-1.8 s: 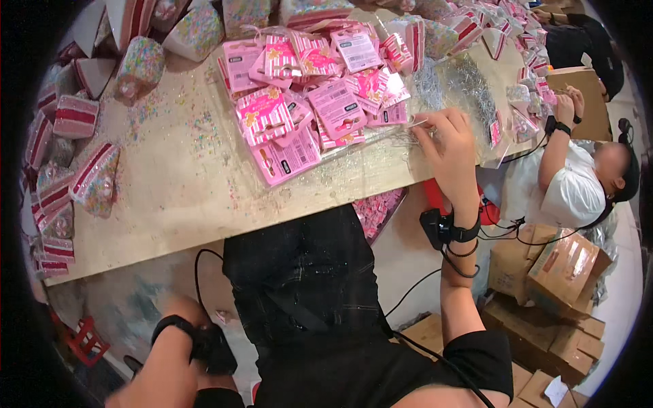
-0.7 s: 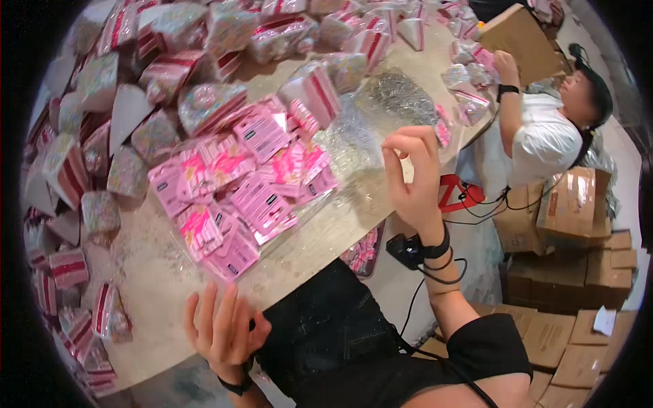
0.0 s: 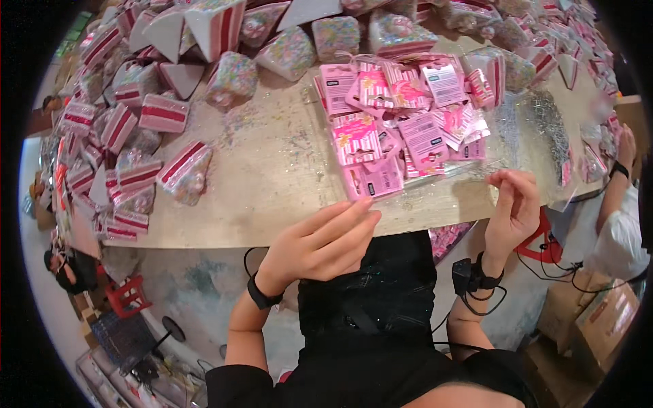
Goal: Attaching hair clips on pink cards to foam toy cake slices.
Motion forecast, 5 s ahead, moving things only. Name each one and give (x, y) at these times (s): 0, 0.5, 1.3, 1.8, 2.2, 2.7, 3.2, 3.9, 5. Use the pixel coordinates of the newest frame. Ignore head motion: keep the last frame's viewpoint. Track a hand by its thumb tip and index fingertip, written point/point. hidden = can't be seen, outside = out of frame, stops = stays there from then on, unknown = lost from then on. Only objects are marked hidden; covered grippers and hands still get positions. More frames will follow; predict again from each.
foam cake slice with sprinkles: (187, 171) (187, 171) (326, 203) (341, 211) (341, 209) (339, 208) (340, 207) (324, 185) (326, 193)
pink card tag: (423, 139) (423, 139) (434, 136) (432, 132) (429, 128) (430, 126) (415, 126) (426, 156) (426, 156)
left hand: (360, 245)/(364, 228) (258, 194)/(247, 172) (337, 230)/(341, 237) (347, 246)/(356, 253) (349, 242)/(357, 251) (348, 242)/(356, 247) (350, 242)/(355, 247) (342, 210)/(347, 208) (351, 220)/(357, 219)
right hand: (503, 180)/(504, 171) (466, 176)/(471, 168) (432, 175)/(433, 165) (429, 167)/(425, 156) (428, 153)/(424, 142) (433, 146)/(430, 135) (452, 146)/(451, 134) (518, 146)/(523, 134) (463, 117)/(464, 109)

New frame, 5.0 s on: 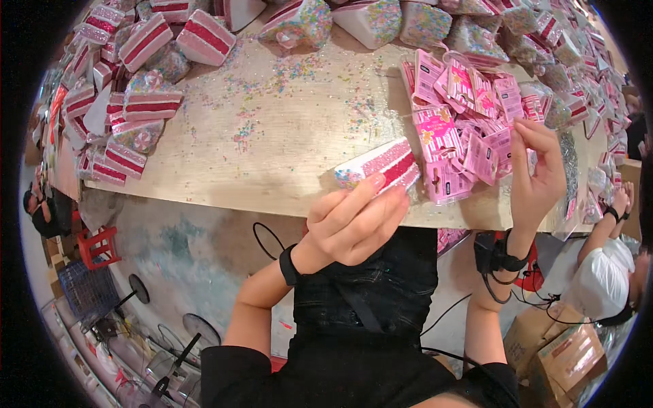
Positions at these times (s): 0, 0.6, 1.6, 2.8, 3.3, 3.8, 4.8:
pink card tag: (482, 159) (475, 155) (473, 147) (496, 168) (466, 231) (471, 228) hidden
left hand: (391, 205)/(405, 204) (390, 216)/(400, 213) (360, 191)/(323, 208) (379, 230)/(307, 220) (430, 270)/(375, 246) (442, 262)/(398, 248) (409, 289)/(413, 289)
right hand: (516, 134)/(519, 128) (494, 144)/(496, 135) (480, 144)/(488, 143) (530, 192)/(547, 189) (455, 260)/(483, 250) (446, 247)/(478, 253) (422, 286)/(426, 289)

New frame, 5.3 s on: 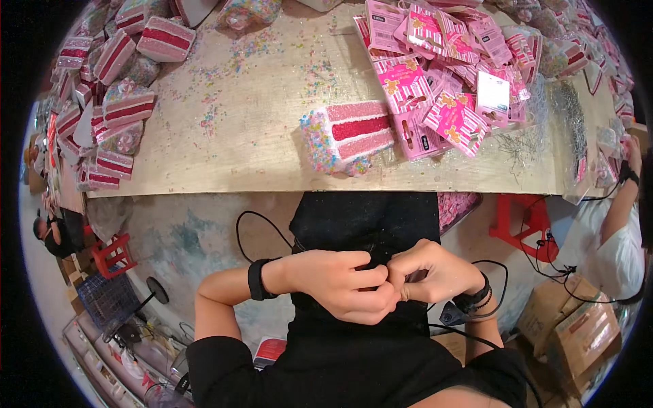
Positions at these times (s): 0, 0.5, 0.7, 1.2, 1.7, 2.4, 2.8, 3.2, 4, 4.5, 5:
foam cake slice with sprinkles: (347, 137) (347, 137) (347, 137) (347, 137) (347, 137) (326, 133) (318, 134) (320, 133) (321, 131) (324, 132) (329, 132)
pink card tag: hidden (410, 276) (405, 276) (421, 249) (434, 223) hidden hidden hidden hidden hidden hidden
small metal pin: hidden hidden hidden hidden (374, 236) (368, 198) (361, 154) (365, 149) hidden hidden hidden
left hand: (380, 299)/(390, 297) (376, 292)/(374, 289) (368, 285)/(371, 279) (373, 249)/(372, 236) (367, 237)/(361, 221) (364, 161)/(302, 73) (351, 153)/(290, 79) (352, 150)/(297, 79) (356, 149)/(300, 88) (363, 152)/(304, 91) (368, 151)/(301, 92)
right hand: (393, 298)/(396, 298) (385, 295)/(389, 291) (385, 289)/(388, 283) (383, 255)/(389, 248) (384, 248)/(387, 237) (374, 188)/(379, 184) (372, 159)/(375, 157) (376, 155)/(380, 153) (369, 156)/(367, 148) (386, 167)/(379, 143) (399, 145)/(388, 138)

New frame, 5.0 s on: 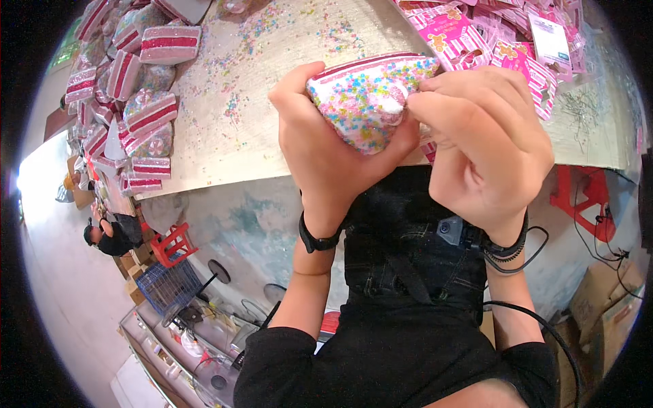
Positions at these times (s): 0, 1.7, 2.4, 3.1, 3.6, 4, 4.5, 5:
foam cake slice with sprinkles: (367, 100) (363, 77) (345, 66) (333, 62) stops
pink card tag: hidden (422, 244) (426, 239) (443, 233) (436, 236) (440, 237) (439, 232) (433, 232)
left hand: (413, 118)/(318, 61) (326, 93)/(331, 69) (296, 58)/(314, 40) (437, 257)/(457, 253) (408, 231)/(416, 218) (411, 231)/(416, 216) (408, 222)/(414, 211) (410, 205)/(402, 196)
right hand: (445, 108)/(429, 101) (406, 230)/(406, 232) (412, 227)/(412, 228) (421, 220)/(423, 220) (421, 220)/(419, 219) (422, 215)/(418, 216) (420, 215)/(420, 215) (414, 205)/(415, 202)

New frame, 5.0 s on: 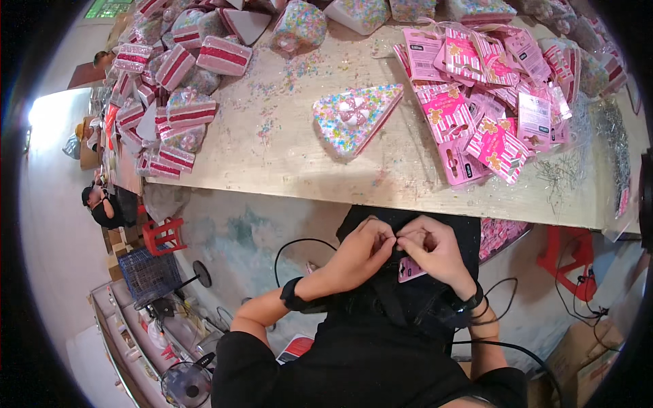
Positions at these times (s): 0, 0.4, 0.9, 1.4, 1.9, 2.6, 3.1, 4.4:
foam cake slice with sprinkles: (354, 117) (354, 117) (354, 117) (422, 274) (413, 275) (415, 270) (426, 262) (457, 260)
pink card tag: (411, 269) (430, 261) (458, 247) (458, 267) (446, 278) (430, 292) hidden hidden
small metal pin: hidden hidden (428, 236) (443, 297) (430, 276) (429, 277) hidden hidden
left hand: (395, 243)/(390, 235) (391, 237)/(389, 253) (378, 141)/(329, 103) (416, 282)/(428, 249) (424, 278)/(431, 247) (418, 275)/(431, 245) (415, 267)/(436, 247) (441, 293)/(444, 282)
right hand: (398, 244)/(399, 241) (399, 252)/(405, 248) (430, 241)/(437, 238) (436, 291)/(449, 290) (427, 273)/(438, 271) (425, 307)/(432, 281) (441, 295)/(446, 288) (460, 351)/(460, 213)

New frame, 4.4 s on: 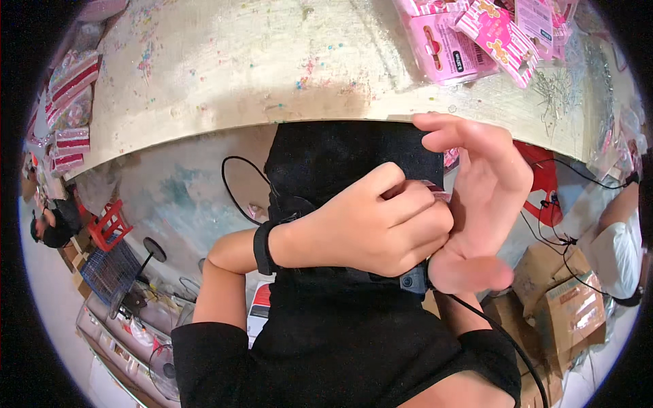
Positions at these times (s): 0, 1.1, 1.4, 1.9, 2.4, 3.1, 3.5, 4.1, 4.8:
foam cake slice with sprinkles: (433, 191) (409, 204) (406, 202) (401, 199) (377, 208) (377, 210) (380, 209) (374, 200) (372, 202)
pink card tag: hidden (433, 195) (436, 186) (440, 173) (422, 222) (454, 194) (442, 201) (425, 212) (429, 207)
left hand: (417, 235)/(420, 222) (401, 201)/(422, 165) (396, 201)/(421, 162) (393, 208)/(412, 162) (372, 214)/(392, 179) (372, 213)/(392, 181) (376, 213)/(399, 183) (371, 204)/(393, 178) (370, 205)/(393, 172)
right hand: (476, 337)/(459, 126) (420, 192)/(436, 186) (425, 190)/(448, 176) (424, 188)/(427, 179) (404, 206)/(405, 199) (401, 217)/(404, 202) (415, 206)/(412, 195) (406, 204)/(410, 195) (403, 198)/(404, 193)

